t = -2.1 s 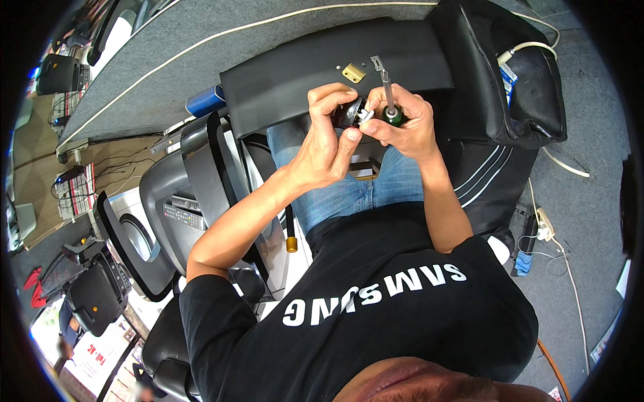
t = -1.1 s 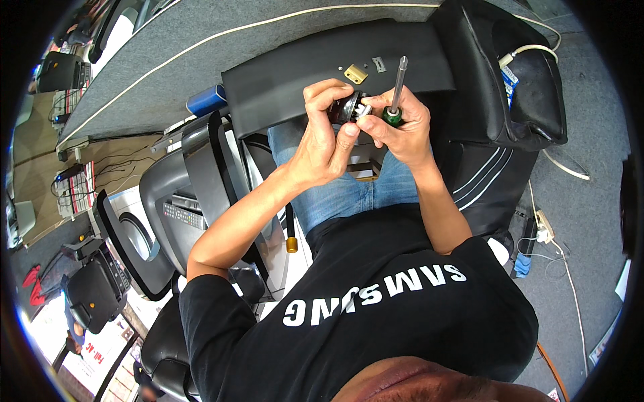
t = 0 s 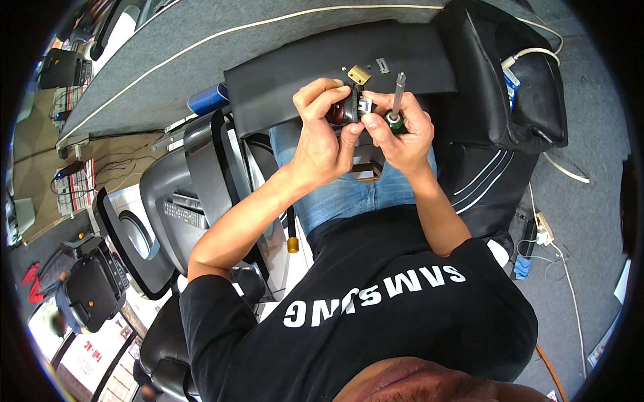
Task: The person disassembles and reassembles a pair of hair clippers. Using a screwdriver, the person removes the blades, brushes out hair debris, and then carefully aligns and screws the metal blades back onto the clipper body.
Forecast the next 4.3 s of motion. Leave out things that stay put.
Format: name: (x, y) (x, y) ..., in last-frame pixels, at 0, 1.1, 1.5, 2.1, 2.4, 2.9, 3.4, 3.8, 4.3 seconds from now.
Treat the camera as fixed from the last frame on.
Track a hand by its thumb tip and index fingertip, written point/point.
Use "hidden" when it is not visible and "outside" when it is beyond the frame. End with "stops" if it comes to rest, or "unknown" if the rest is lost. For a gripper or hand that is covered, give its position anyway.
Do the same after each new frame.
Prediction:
black hair clipper: (345, 108) (359, 116) (356, 117) (352, 116) (347, 112) (341, 107) (342, 110) (344, 116) (346, 118)
left hand: (364, 124)/(340, 88) (373, 135)/(360, 96) (369, 138)/(360, 97) (366, 135)/(355, 94) (362, 128)/(350, 91) (353, 116)/(346, 90) (362, 120)/(351, 94) (363, 128)/(352, 98) (365, 130)/(356, 100)
right hand: (361, 117)/(368, 99) (370, 134)/(381, 105) (365, 134)/(377, 114) (361, 132)/(372, 109) (358, 126)/(367, 102) (365, 111)/(362, 105) (370, 112)/(365, 107) (369, 120)/(365, 115) (370, 123)/(367, 115)

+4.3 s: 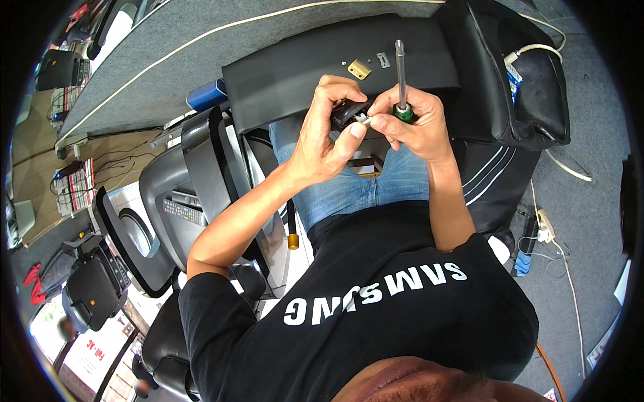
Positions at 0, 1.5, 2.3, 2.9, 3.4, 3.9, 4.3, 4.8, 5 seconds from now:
green-handled screwdriver: (402, 106) (402, 119) (395, 127) (398, 135) (397, 131) (397, 117) (394, 108) stops
left hand: (366, 126)/(357, 95) (365, 131)/(357, 98) (366, 136)/(361, 102) (365, 134)/(361, 102) (361, 120)/(353, 98) (355, 114)/(352, 96) (350, 114)/(351, 98) stops
right hand: (372, 119)/(368, 110) (368, 132)/(373, 117) (362, 139)/(373, 119) (363, 139)/(374, 123) (362, 125)/(369, 112) (363, 120)/(362, 111) (362, 120)/(361, 115) stops

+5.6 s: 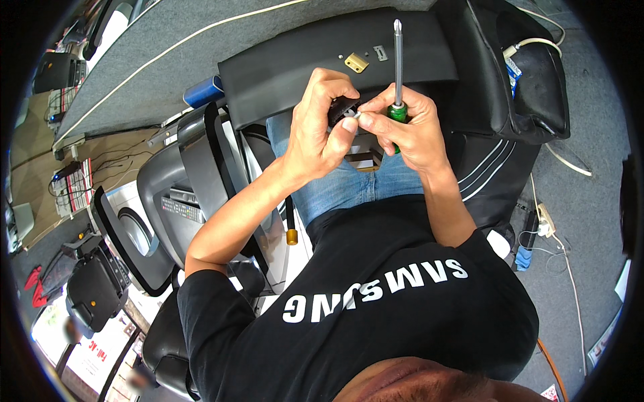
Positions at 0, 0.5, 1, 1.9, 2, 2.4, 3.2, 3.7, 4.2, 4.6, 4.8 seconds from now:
black hair clipper: (342, 109) (344, 110) (350, 110) (347, 104) (336, 97) (325, 110) (319, 119) (321, 122) stops
green-handled screwdriver: (399, 104) (399, 103) (402, 103) (398, 99) (396, 95) (404, 67) (392, 68) (389, 61) (391, 52) stops
left hand: (355, 119)/(351, 92) (361, 120)/(352, 91) (362, 127)/(352, 86) (366, 106)/(351, 84) (351, 92)/(342, 80) (304, 58)/(319, 66) (304, 61)/(326, 71) (308, 64)/(329, 73) (311, 65)/(328, 74) stops
right hand: (361, 117)/(363, 111) (364, 116)/(364, 111) (368, 113)/(369, 103) (366, 106)/(365, 98) (369, 97)/(364, 91) (389, 67)/(391, 64) (379, 69)/(380, 67) (377, 62)/(379, 60) (381, 53)/(385, 51) (380, 59)/(393, 56) (380, 59)/(392, 57)

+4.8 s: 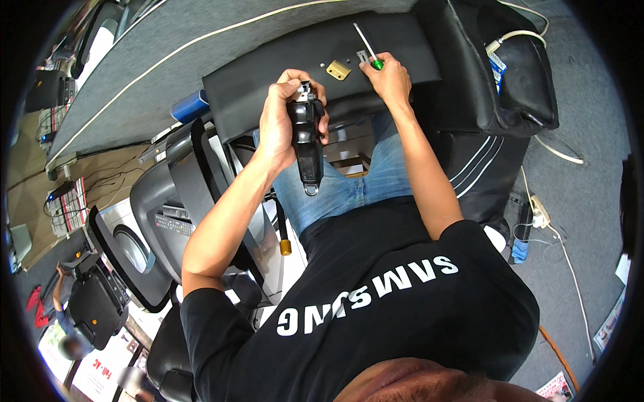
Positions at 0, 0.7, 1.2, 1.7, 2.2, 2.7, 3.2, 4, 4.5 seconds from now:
black hair clipper: (307, 135) (310, 134) (310, 135) (311, 137) (314, 138) (318, 138) stops
green-handled screwdriver: (374, 59) (392, 60) (389, 65) (356, 85) stops
silver clipper blade: (362, 56) (376, 53) (362, 62) (318, 98) stops
left hand: (294, 79)/(311, 84) (301, 78)/(315, 85) (300, 79)/(317, 87) (303, 80)/(319, 88) (303, 78)/(325, 85) (302, 77)/(328, 87) (316, 95)/(326, 88) (317, 100)/(326, 95) (316, 98)/(323, 94)
right hand: (363, 64)/(375, 61) (374, 59)/(379, 64) (369, 68)/(372, 69) (335, 97)/(337, 93) (330, 91)/(334, 92) (327, 91)/(333, 90) (326, 91)/(333, 93) (331, 95)/(336, 96) (335, 93)/(334, 95)

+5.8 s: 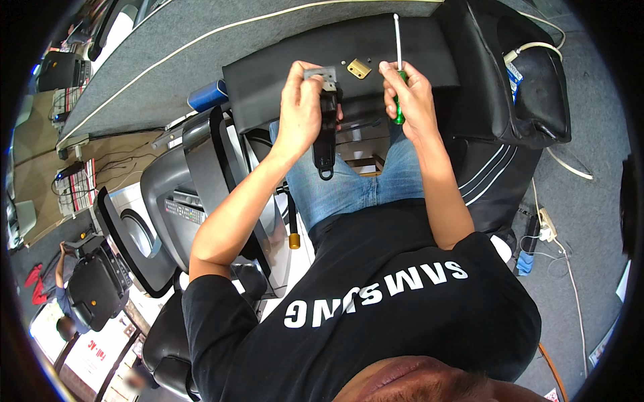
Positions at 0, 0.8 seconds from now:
green-handled screwdriver: (401, 71) (382, 58)
right hand: (383, 65)/(381, 74) (371, 58)/(378, 58)

